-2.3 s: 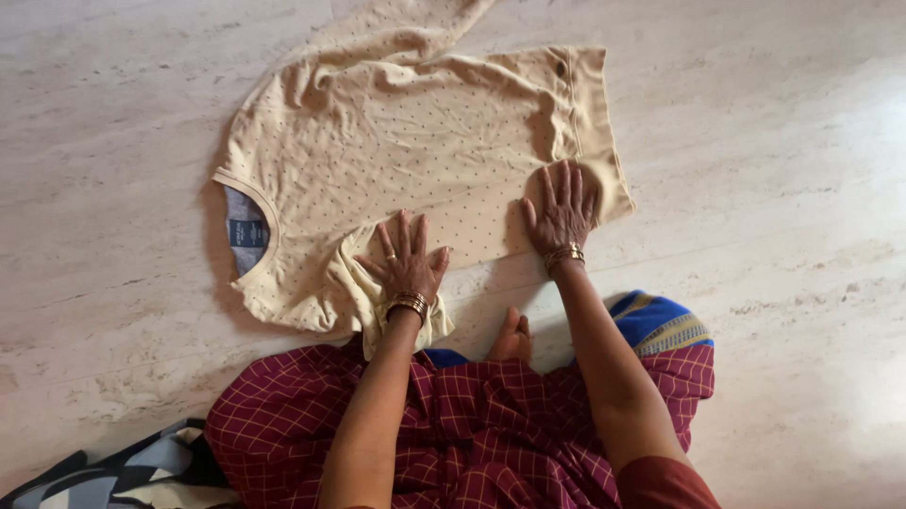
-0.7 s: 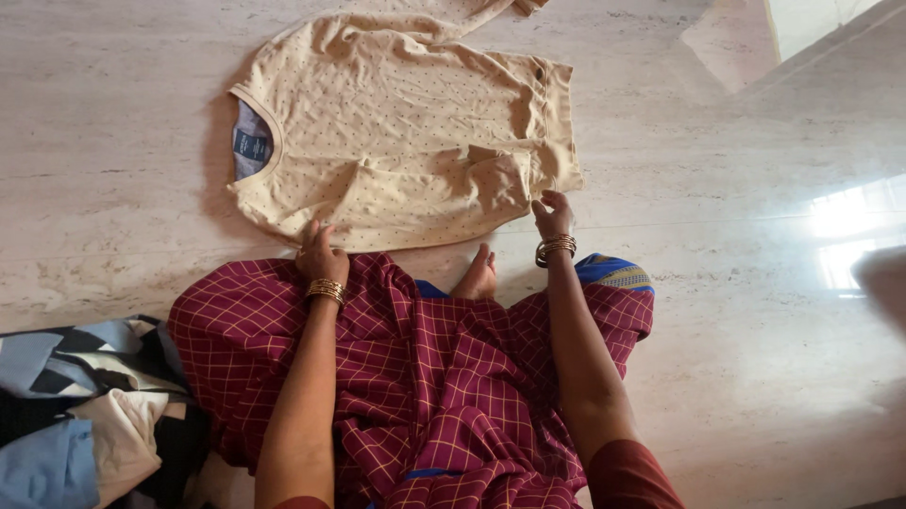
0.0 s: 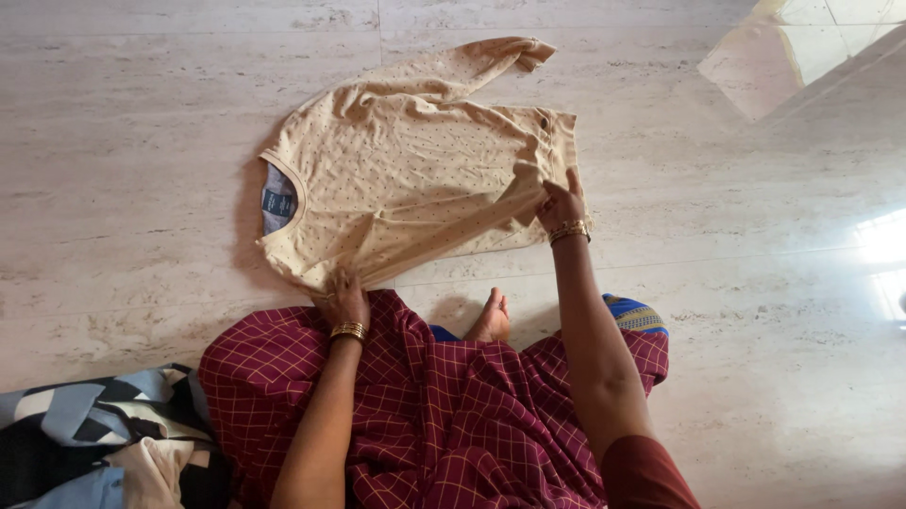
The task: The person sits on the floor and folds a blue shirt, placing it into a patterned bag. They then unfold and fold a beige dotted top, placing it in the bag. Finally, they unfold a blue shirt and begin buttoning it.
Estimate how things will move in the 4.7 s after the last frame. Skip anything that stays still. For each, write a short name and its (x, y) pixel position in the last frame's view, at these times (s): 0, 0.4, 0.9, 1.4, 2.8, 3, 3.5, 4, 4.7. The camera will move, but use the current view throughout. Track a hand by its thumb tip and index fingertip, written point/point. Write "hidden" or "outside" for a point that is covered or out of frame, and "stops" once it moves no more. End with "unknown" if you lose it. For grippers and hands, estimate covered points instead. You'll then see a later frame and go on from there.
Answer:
beige dotted long-sleeve top: (418, 184) (424, 168) (434, 166) (430, 169) (426, 179) (426, 171) (420, 164) (418, 177) (414, 205)
left hand: (357, 285)/(352, 270) (353, 279)/(352, 264) (375, 218)/(368, 208) (358, 194)/(351, 196) (341, 233)/(327, 230) (380, 220)/(369, 204) (417, 220)/(408, 193) (417, 235)/(405, 209) (430, 257)/(422, 227)
right hand: (548, 178)/(568, 164) (593, 184)/(601, 162) (616, 182)/(594, 187) (594, 187)/(600, 181) (587, 210)/(601, 212) (557, 192)/(579, 176) (437, 218)/(444, 193) (516, 195)/(533, 174) (469, 244)/(475, 213)

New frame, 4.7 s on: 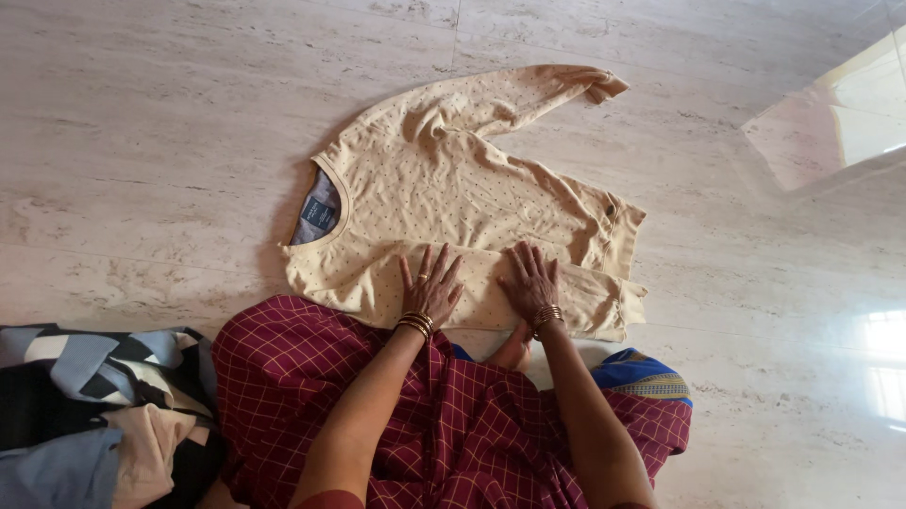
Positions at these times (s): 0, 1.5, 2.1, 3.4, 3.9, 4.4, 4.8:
beige dotted long-sleeve top: (456, 229) (449, 215) (440, 249) (444, 244) (444, 230) (459, 253) (458, 253)
left hand: (462, 285)/(459, 253) (394, 184)/(391, 167) (396, 237)/(385, 226) (435, 241)/(426, 214) (433, 242)/(421, 213) (430, 250)/(423, 236) (403, 242)/(397, 235)
right hand: (502, 279)/(513, 248) (607, 216)/(609, 219) (603, 270)/(597, 263) (463, 162)/(465, 168) (569, 146)/(584, 133) (605, 250)/(612, 237) (616, 255)/(615, 245)

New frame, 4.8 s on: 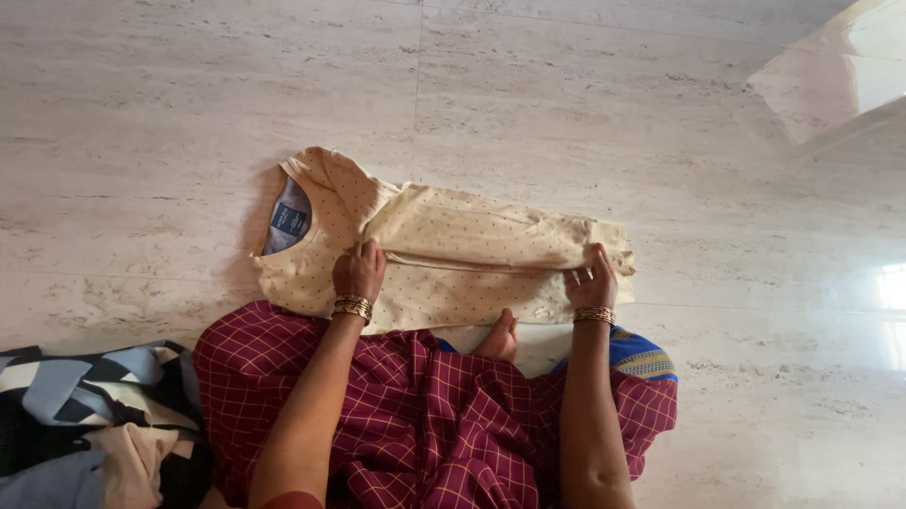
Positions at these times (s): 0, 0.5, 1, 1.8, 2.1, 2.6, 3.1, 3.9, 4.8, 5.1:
beige dotted long-sleeve top: (436, 254) (425, 248) (426, 251) (435, 255) (436, 252) (416, 258) (421, 261) (413, 255) stops
left hand: (379, 245)/(372, 238) (365, 178)/(351, 181) (394, 258)/(382, 232) (374, 265)/(376, 249) (391, 265)/(382, 249) (420, 252)/(410, 221) (423, 249)/(413, 218) (442, 250)/(432, 219) (380, 236)/(371, 210) (434, 238)/(427, 214)
right hand: (597, 254)/(598, 242) (590, 253)/(592, 244) (580, 252)/(588, 241) (584, 255)/(607, 238) (603, 257)/(623, 240) (425, 248)/(435, 223) (495, 235)/(514, 212) (510, 232)/(528, 207) (444, 241)/(446, 213) (442, 241)/(446, 214)

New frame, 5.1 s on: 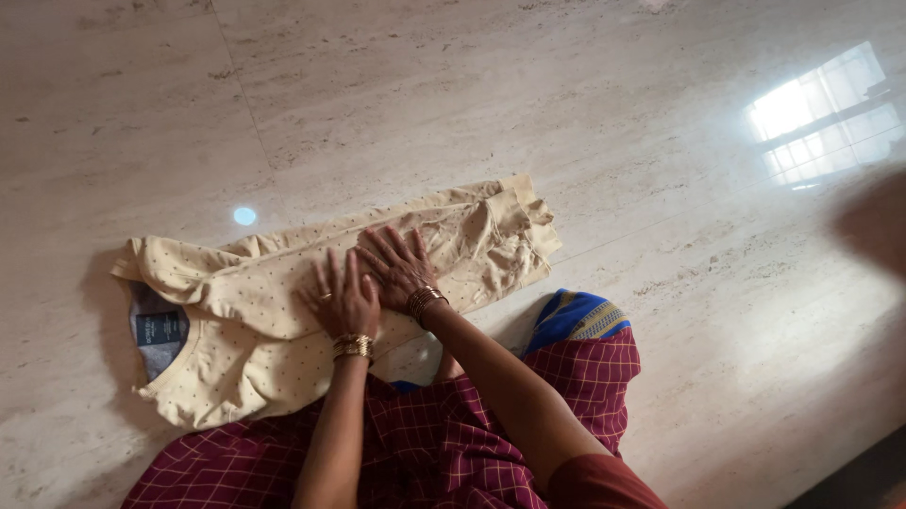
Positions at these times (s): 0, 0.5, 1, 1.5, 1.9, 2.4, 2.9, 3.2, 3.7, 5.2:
beige dotted long-sleeve top: (333, 300) (334, 308) (336, 301) (314, 316) (306, 318) (297, 310) (295, 319) (283, 330) (279, 332) (277, 302)
left hand: (354, 275)/(334, 251) (364, 285)/(345, 256) (366, 285)/(348, 255) (366, 291)/(345, 261) (390, 287)/(368, 261) (432, 295)/(419, 257) (430, 303)/(421, 269) (412, 310)/(413, 281) (366, 298)/(356, 280) (369, 302)/(354, 270)
right hand: (363, 276)/(357, 243) (447, 242)/(449, 212) (506, 237)/(550, 208) (477, 255)/(494, 222) (459, 272)/(456, 249) (427, 251)/(424, 221) (445, 280)/(463, 254) (408, 308)/(433, 263) (375, 316)/(372, 284) (392, 276)/(415, 244)

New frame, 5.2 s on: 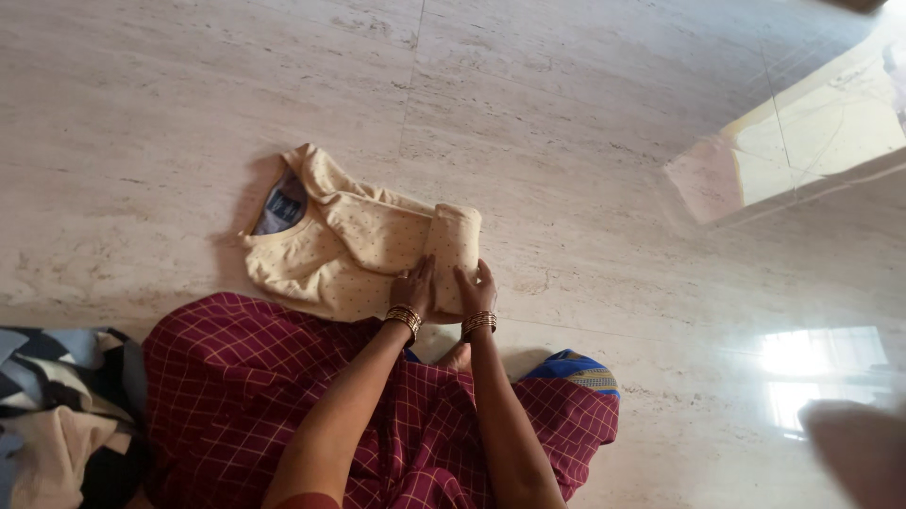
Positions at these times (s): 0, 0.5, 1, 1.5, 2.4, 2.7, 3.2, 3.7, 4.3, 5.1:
beige dotted long-sleeve top: (365, 247) (374, 248) (362, 236) (356, 229) (393, 259) (362, 249) (361, 251) (378, 238) (375, 251) (407, 284)
left hand: (427, 283)/(431, 254) (423, 288)/(422, 274) (405, 250)/(401, 229) (392, 256)/(387, 228) (401, 274)/(398, 258) (324, 285)/(312, 270) (343, 259)/(342, 258) (375, 213)/(369, 192) (349, 224)/(321, 203) (384, 328)/(400, 316)
right hand: (457, 270)/(480, 261) (422, 276)/(448, 252) (416, 239)/(420, 222) (403, 223)/(411, 197) (426, 262)/(454, 239) (343, 285)/(363, 243) (378, 304)/(356, 297) (393, 228)/(409, 211) (414, 247)/(427, 228) (473, 291)/(469, 276)

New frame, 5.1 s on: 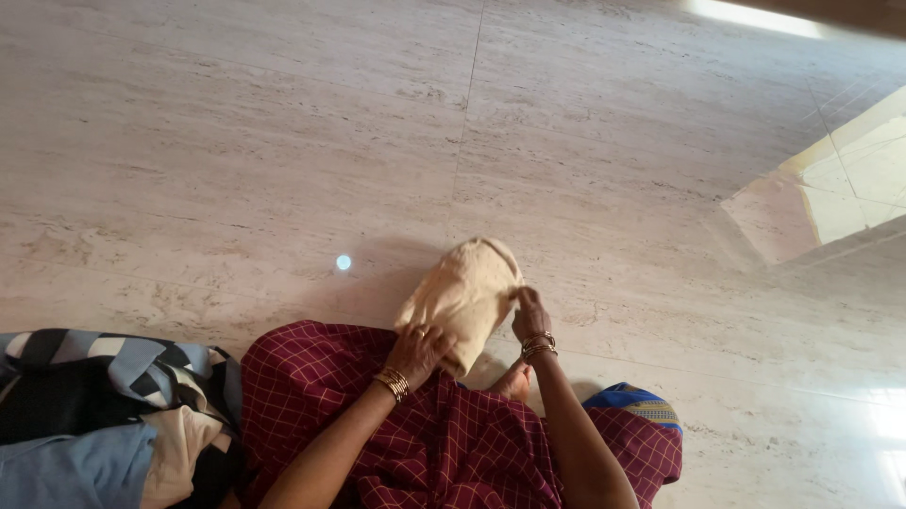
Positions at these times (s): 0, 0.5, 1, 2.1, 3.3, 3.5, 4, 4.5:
beige dotted long-sleeve top: (460, 304) (465, 313) (467, 306) (469, 319) (484, 330) (486, 322) (478, 329) (478, 353)
left hand: (443, 343)/(456, 331) (464, 307)/(457, 282) (465, 304)/(455, 278) (458, 314)/(448, 298) (466, 319)/(463, 302) (467, 313)/(466, 295) (448, 315)/(436, 291) (431, 323)/(424, 333)
right hand: (520, 308)/(516, 294) (465, 285)/(472, 267) (461, 258)/(465, 254) (467, 290)/(471, 289) (478, 308)/(479, 303) (479, 299)/(479, 295) (505, 301)/(515, 291) (496, 339)/(511, 316)

